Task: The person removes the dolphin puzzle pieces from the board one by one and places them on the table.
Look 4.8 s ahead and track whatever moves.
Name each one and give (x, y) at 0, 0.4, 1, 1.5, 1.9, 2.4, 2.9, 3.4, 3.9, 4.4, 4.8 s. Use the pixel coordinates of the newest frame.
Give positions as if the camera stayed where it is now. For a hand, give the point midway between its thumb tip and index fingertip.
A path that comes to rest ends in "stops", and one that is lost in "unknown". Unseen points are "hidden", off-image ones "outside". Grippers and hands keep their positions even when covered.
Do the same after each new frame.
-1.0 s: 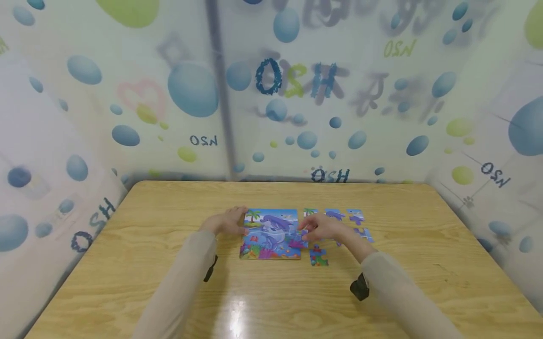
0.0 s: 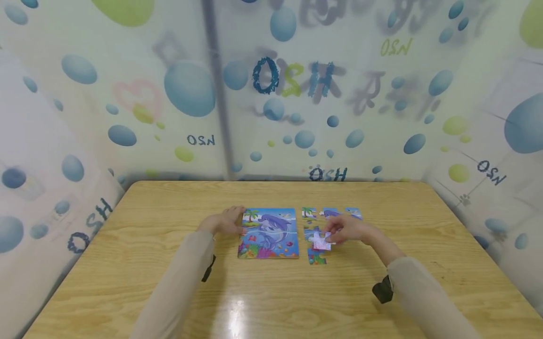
puzzle piece with purple coral: (321, 241) (334, 246) (342, 253) stops
blue corner puzzle piece with red fish: (289, 249) (289, 249) (289, 249) (289, 249) (289, 249) (289, 249) (289, 249) (289, 249) (288, 244) (289, 234) (295, 233)
right hand: (321, 238) (336, 244) (343, 251) (343, 251) (336, 244) (317, 232) (294, 234) (281, 241) (280, 243) (282, 237) (288, 233)

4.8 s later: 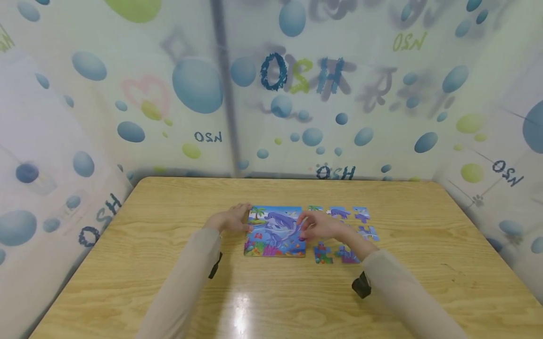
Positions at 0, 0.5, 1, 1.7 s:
blue corner puzzle piece with red fish: (301, 232) (316, 237) (343, 240) (375, 250)
right hand: (294, 232) (313, 230) (338, 232) (369, 245)

